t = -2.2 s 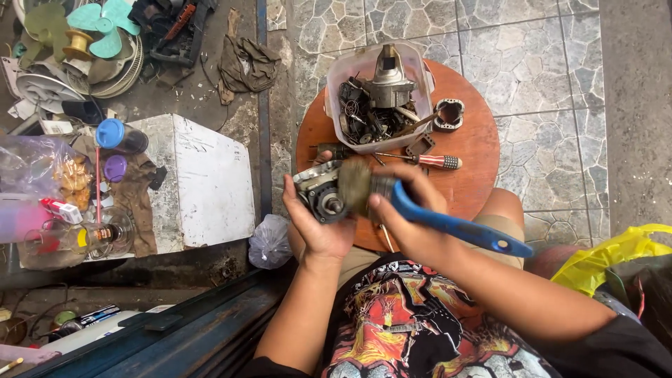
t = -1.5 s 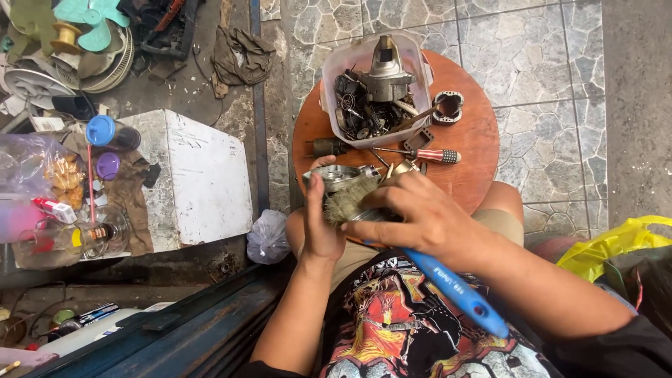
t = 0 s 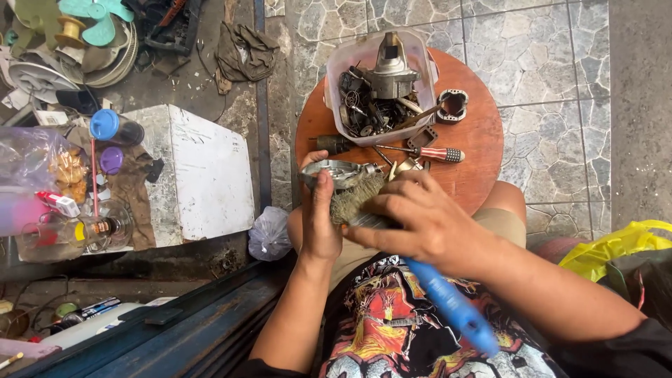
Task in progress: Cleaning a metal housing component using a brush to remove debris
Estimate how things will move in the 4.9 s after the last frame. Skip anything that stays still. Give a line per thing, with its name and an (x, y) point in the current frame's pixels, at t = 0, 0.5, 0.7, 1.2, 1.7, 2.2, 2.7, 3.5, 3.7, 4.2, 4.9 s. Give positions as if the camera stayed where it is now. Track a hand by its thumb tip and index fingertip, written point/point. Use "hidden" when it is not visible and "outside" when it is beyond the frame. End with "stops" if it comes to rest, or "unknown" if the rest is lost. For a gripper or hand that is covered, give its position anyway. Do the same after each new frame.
blue-handled paintbrush: (417, 267) (430, 227) (431, 215) (413, 263) (447, 229) (464, 211) (453, 187) (459, 205) (441, 220) (466, 202) (415, 248)
left hand: (326, 178)/(329, 156) (306, 176)/(322, 155) (302, 179)/(320, 155) (320, 178)/(324, 157) (325, 174)/(324, 154) (305, 186)/(299, 170) (284, 169)/(310, 149) (303, 175)/(329, 148) (291, 177)/(321, 148) (303, 175)/(332, 146) (310, 167)/(324, 154)
right hand: (367, 243)/(352, 234) (381, 211)/(365, 204) (391, 202)/(379, 189) (367, 236)/(357, 231) (374, 206)/(370, 185) (389, 197)/(385, 177) (388, 188)/(386, 164) (377, 199)/(373, 181) (375, 221)/(371, 207) (380, 199)/(376, 177) (368, 228)/(355, 220)

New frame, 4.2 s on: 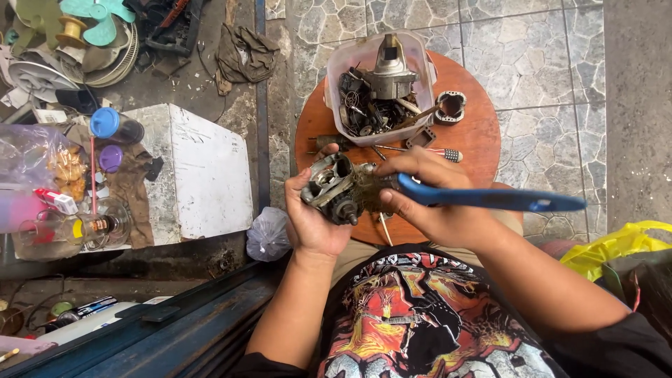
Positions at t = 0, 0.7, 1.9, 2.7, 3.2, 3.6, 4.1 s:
gray metal housing with gear shaft: (333, 188) (334, 181) (330, 174) (332, 183) (339, 188) (336, 187) (342, 182)
blue-handled paintbrush: (465, 197) (415, 242) (449, 207) (423, 250) (426, 224) (436, 224) (424, 244)
left hand: (304, 171)/(333, 143) (311, 165)/(325, 152) (307, 163)/(313, 162) (290, 158)/(325, 154) (304, 164)/(337, 151) (299, 166)/(334, 150) (307, 163)/(335, 147)
right hand: (380, 195)/(377, 173) (369, 223)/(356, 214) (378, 196)/(374, 177) (378, 231)/(361, 221) (380, 209)/(370, 197) (381, 211)/(370, 198) (380, 223)/(363, 214)

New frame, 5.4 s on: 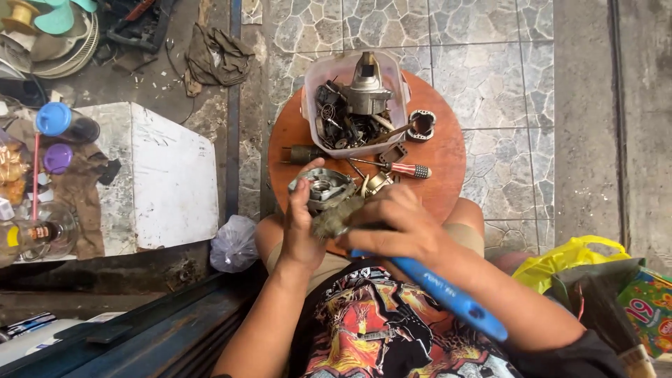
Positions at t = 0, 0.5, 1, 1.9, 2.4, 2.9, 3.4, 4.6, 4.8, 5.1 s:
gray metal housing with gear shaft: (324, 191) (316, 199) (322, 197) (322, 196) (320, 195) (313, 202) (318, 201) (313, 195) (308, 194) (304, 193)
blue-handled paintbrush: (412, 269) (420, 240) (416, 247) (439, 223) (425, 240) (452, 211) (413, 250) (416, 233) (433, 214) (435, 213)
left hand: (299, 180)/(320, 159) (284, 184)/(314, 160) (296, 190)/(318, 162) (292, 183)/(308, 178) (288, 177)/(312, 177) (278, 171)/(323, 171) (284, 179)/(318, 163) (277, 177)/(308, 157) (273, 178)/(302, 159) (270, 179)/(307, 162)
right hand: (377, 263)/(343, 244) (388, 233)/(364, 215) (381, 242)/(354, 222) (366, 222)/(361, 199) (364, 230)/(356, 217) (390, 203)/(390, 177) (367, 227)/(352, 218) (367, 212)/(360, 200) (372, 204)/(370, 185) (368, 205)/(367, 186)

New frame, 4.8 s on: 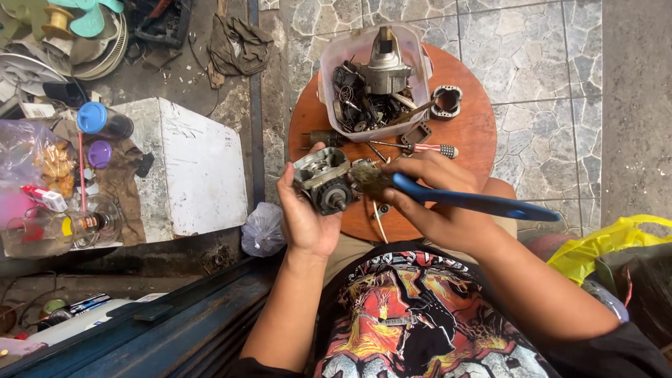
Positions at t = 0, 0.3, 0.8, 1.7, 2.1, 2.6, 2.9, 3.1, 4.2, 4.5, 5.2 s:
gray metal housing with gear shaft: (323, 181) (320, 180) (338, 178) (334, 172) (339, 167) (336, 179) (336, 182) (334, 184) (339, 188) (335, 191) (347, 191)
blue-handled paintbrush: (452, 197) (453, 196) (456, 186) (436, 194) (404, 192) (443, 182) (451, 205) (442, 211) (467, 187) (479, 190) (466, 174)
left hand: (287, 166)/(317, 145) (285, 167)/(323, 148) (306, 164)/(333, 161) (303, 165)/(316, 148) (316, 169)/(310, 139) (310, 165)/(320, 151) (315, 171)/(322, 158) (316, 175)/(321, 163) (323, 173)/(333, 168) (328, 176)/(332, 168) (358, 210)/(322, 153)
right hand: (386, 189)/(384, 169) (383, 190)/(380, 170) (398, 172)/(397, 151) (388, 202)/(379, 171) (377, 212)/(364, 167) (399, 184)/(391, 158) (391, 193)/(384, 176) (385, 199)/(376, 183) (408, 170)/(408, 145) (402, 181)/(405, 149) (399, 165)/(398, 140)

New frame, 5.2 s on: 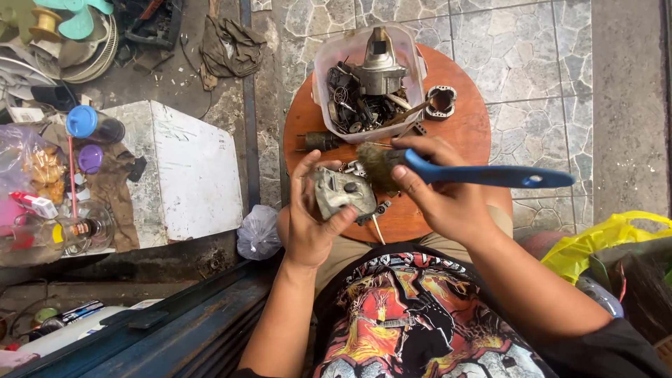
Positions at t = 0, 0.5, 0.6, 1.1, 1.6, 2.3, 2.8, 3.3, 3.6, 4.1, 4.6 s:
gray metal housing with gear shaft: (343, 192) (330, 181) (331, 180) (342, 174) (345, 178) (337, 176) (330, 181) (335, 185) (328, 188) (326, 188) (333, 189)
blue-handled paintbrush: (462, 174) (441, 176) (457, 167) (452, 182) (440, 205) (450, 207) (458, 208) (466, 195) (470, 187) (468, 196) (469, 187)
left hand: (355, 212)/(318, 155) (314, 171)/(316, 163) (317, 170)/(321, 166) (339, 176)/(329, 162) (335, 175)/(338, 163) (316, 177)/(334, 173) (298, 176)/(329, 168) (306, 174)/(338, 167) (297, 179)/(328, 169) (300, 178)/(332, 169) (311, 187)/(335, 170)
right hand: (395, 166)/(394, 141) (390, 169)/(388, 140) (403, 157)/(403, 128) (387, 166)/(409, 125) (382, 191)/(379, 175) (400, 199)/(392, 184) (408, 198)/(400, 182) (386, 189)/(386, 163) (399, 188)/(394, 162) (400, 194)/(393, 172) (404, 191)/(399, 161)

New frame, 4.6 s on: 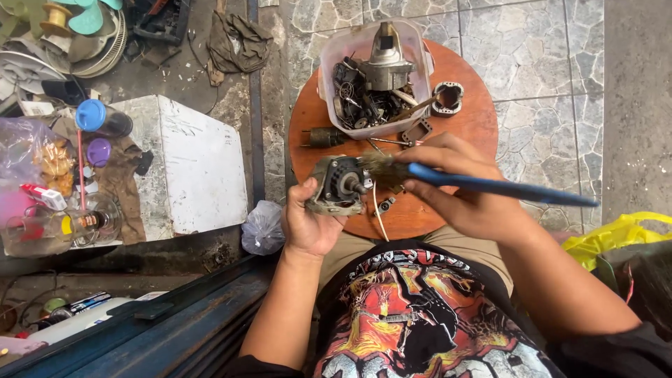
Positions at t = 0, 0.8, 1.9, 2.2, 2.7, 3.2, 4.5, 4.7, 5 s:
blue-handled paintbrush: (472, 184) (470, 179) (493, 156) (468, 149) (464, 131) (475, 157) (446, 193) (441, 194) (453, 202)
left hand: (314, 182)/(338, 166) (323, 190)/(329, 171) (357, 206)/(337, 154) (371, 212)/(346, 159) (371, 208)/(344, 164) (350, 197)/(326, 156) (336, 186)/(325, 156) (334, 187)/(333, 164) (321, 183)/(331, 168)
right hand: (407, 187)/(402, 157) (409, 183)/(400, 160) (425, 153)/(428, 118) (402, 161)/(401, 134) (407, 150)/(405, 126) (413, 180)/(408, 153) (387, 185)/(381, 162) (386, 182)/(380, 162) (391, 196)/(384, 174)

